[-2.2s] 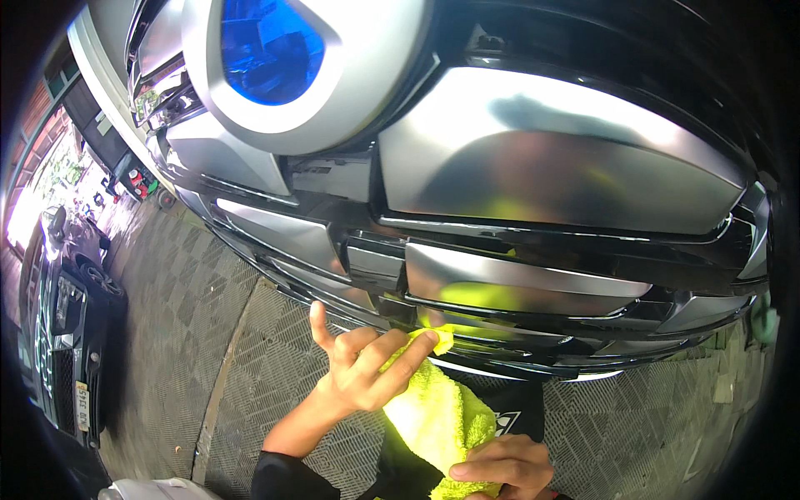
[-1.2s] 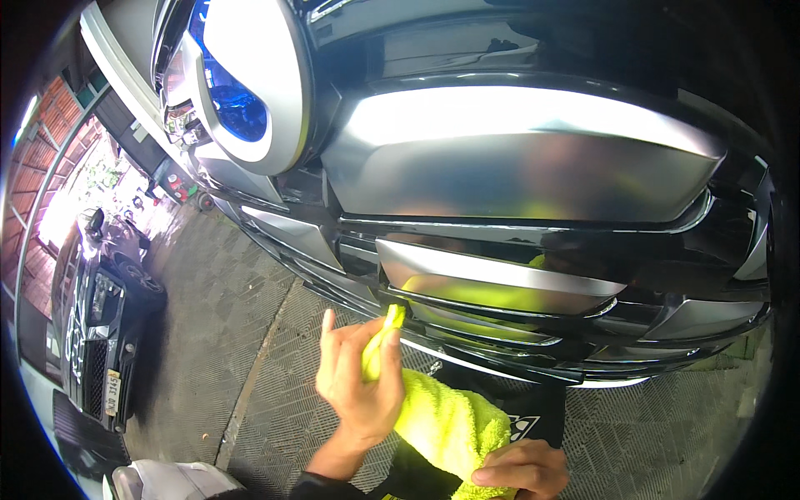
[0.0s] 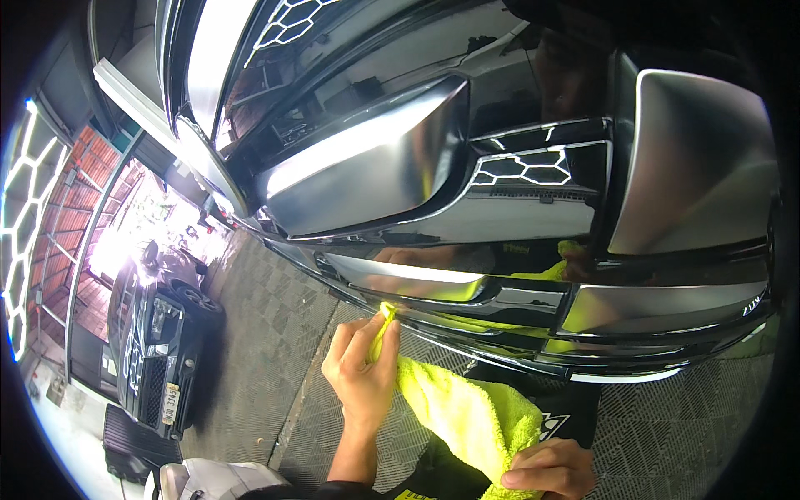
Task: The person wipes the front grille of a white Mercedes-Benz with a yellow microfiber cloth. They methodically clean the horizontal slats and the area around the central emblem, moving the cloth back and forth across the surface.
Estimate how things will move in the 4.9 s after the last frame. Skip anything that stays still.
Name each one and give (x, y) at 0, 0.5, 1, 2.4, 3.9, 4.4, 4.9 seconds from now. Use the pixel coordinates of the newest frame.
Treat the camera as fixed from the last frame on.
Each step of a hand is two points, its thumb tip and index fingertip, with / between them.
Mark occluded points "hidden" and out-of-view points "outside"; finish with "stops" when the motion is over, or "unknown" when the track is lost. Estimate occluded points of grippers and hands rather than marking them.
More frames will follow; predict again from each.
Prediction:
right hand: outside/(517, 488) outside outside outside outside/(517, 499) outside/(514, 495) outside/(498, 475)

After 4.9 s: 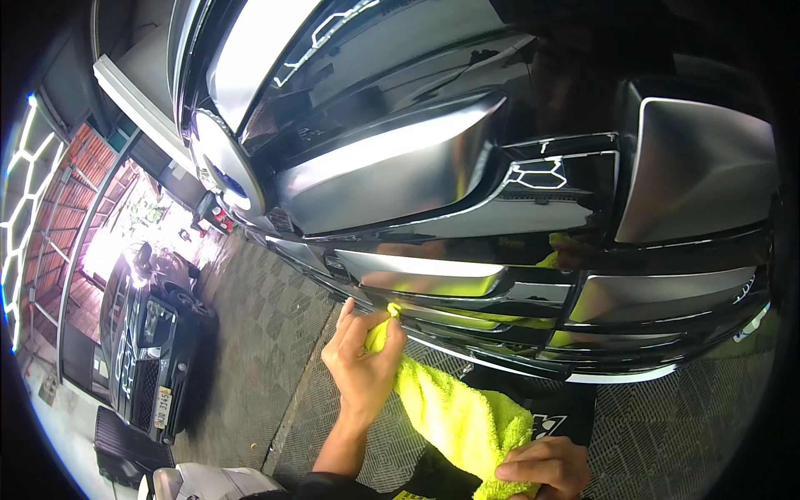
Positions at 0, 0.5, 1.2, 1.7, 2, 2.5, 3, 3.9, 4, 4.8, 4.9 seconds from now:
yellow microfiber cloth: (455, 414) (433, 402) (456, 406) (446, 411) (416, 396) (423, 401) (396, 397) (394, 387) (393, 388) (382, 388) (375, 386)
left hand: (388, 319)/(382, 317) (371, 308)/(366, 306) (408, 382)/(400, 377) (422, 392)/(413, 383) (401, 391)/(390, 383) (398, 392)/(388, 384) (382, 390)/(375, 386) (377, 389)/(370, 384) (379, 388)/(371, 384) (367, 396)/(361, 389) (364, 398)/(358, 390)
right hand: (516, 496)/(508, 465) (500, 449)/(506, 420) (539, 348)/(545, 331) (517, 346)/(523, 338) (453, 339)/(456, 328) (486, 344)/(492, 342) (423, 337)/(424, 331) (438, 338)/(442, 338) (436, 336)/(439, 336) (421, 323)/(411, 302) (417, 318)/(410, 299)

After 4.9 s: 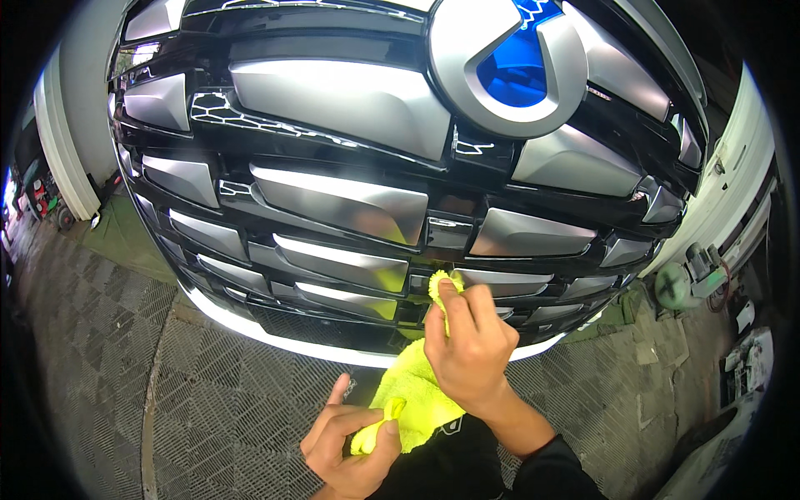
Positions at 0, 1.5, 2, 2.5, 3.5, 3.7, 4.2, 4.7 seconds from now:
yellow microfiber cloth: (412, 394) (398, 387) (405, 379) (407, 383) (459, 378) (434, 393) (423, 375) (427, 372)
left hand: (391, 418)/(372, 414) (355, 412)/(342, 404) (363, 409)/(349, 401) (364, 407)/(354, 400) (409, 360)/(397, 344) (411, 339)/(408, 317) (406, 299)/(420, 276) (396, 295)/(413, 276)
right hand: (443, 304)/(448, 282) (446, 316)/(451, 307) (454, 310)/(458, 304) (451, 307)/(454, 291) (524, 342)/(530, 323) (483, 358)/(490, 338) (464, 386)/(471, 369) (463, 402)/(468, 395)

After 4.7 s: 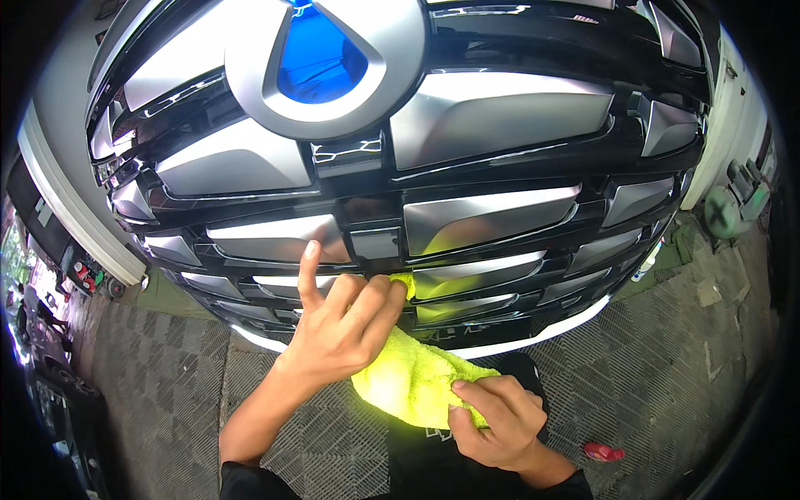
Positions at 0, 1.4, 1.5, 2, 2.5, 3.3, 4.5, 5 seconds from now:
yellow microfiber cloth: (415, 379) (452, 387) (457, 388) (474, 377) (483, 366) (469, 376) (447, 372) (429, 375)
left hand: (379, 305)/(387, 285) (361, 322)/(359, 284) (360, 320)/(359, 287) (355, 322)/(348, 311) (349, 305)/(343, 300) (333, 308)/(325, 308) (349, 322)/(358, 292) (341, 329)/(353, 296)
right hand: (462, 405)/(461, 400) (491, 426)/(490, 407) (499, 426)/(497, 408) (525, 423)/(524, 405) (539, 414)/(537, 396) (530, 435)/(528, 420) (498, 437)/(495, 424) (477, 449)/(475, 439)

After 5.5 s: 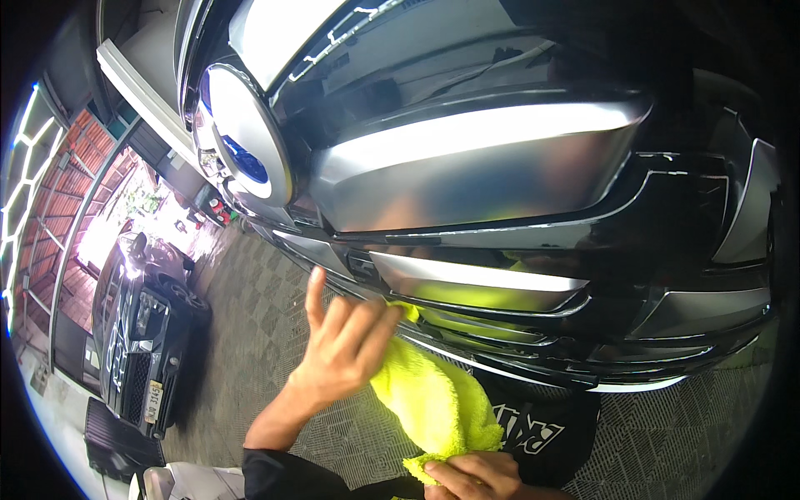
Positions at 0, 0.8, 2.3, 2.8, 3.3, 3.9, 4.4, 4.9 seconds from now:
yellow microfiber cloth: (429, 392) (433, 399) (412, 383) (402, 410) (398, 408) (418, 407) (453, 401) (455, 409)
left hand: (377, 328)/(391, 305) (413, 410)/(403, 398) (405, 402)/(399, 389) (417, 362)/(404, 345) (425, 327)/(412, 315) (404, 322)/(397, 320) (391, 323)/(385, 317) (389, 319)/(382, 315)
right hand: (431, 477)/(431, 466) (459, 328)/(445, 307) (453, 333)/(430, 299) (444, 384)/(432, 361) (430, 410)/(422, 389) (448, 434)/(441, 416) (468, 452)/(466, 442) (465, 467)/(465, 455)

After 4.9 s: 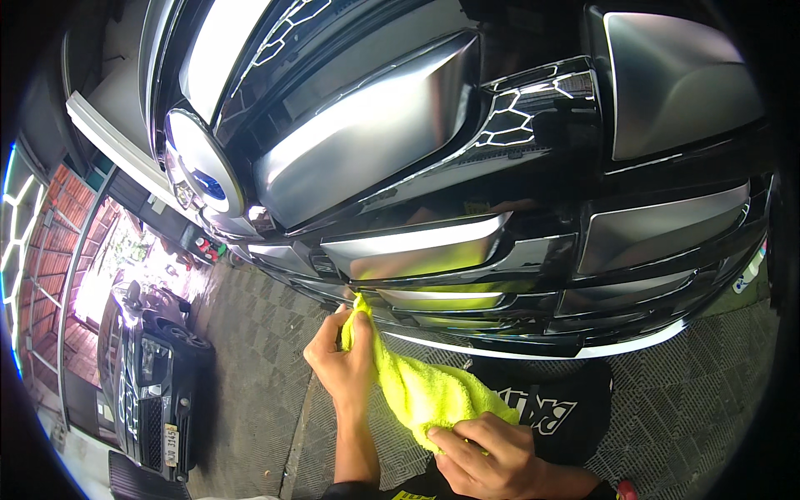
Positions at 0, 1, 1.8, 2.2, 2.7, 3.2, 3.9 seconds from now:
yellow microfiber cloth: (429, 391) (421, 391) (367, 395) (372, 393) (385, 399) (407, 406) (401, 401)
left hand: (357, 316)/(351, 314) (362, 312)/(358, 307) (353, 327)/(358, 311) (360, 328)/(367, 319) (383, 328)/(381, 316) (409, 346)/(394, 339) (404, 331)/(389, 317)
right hand: (445, 447)/(439, 433) (431, 452)/(419, 439) (386, 452)/(374, 441) (380, 443)/(370, 432) (391, 436)/(387, 425) (415, 441)/(406, 433) (419, 440)/(410, 426)

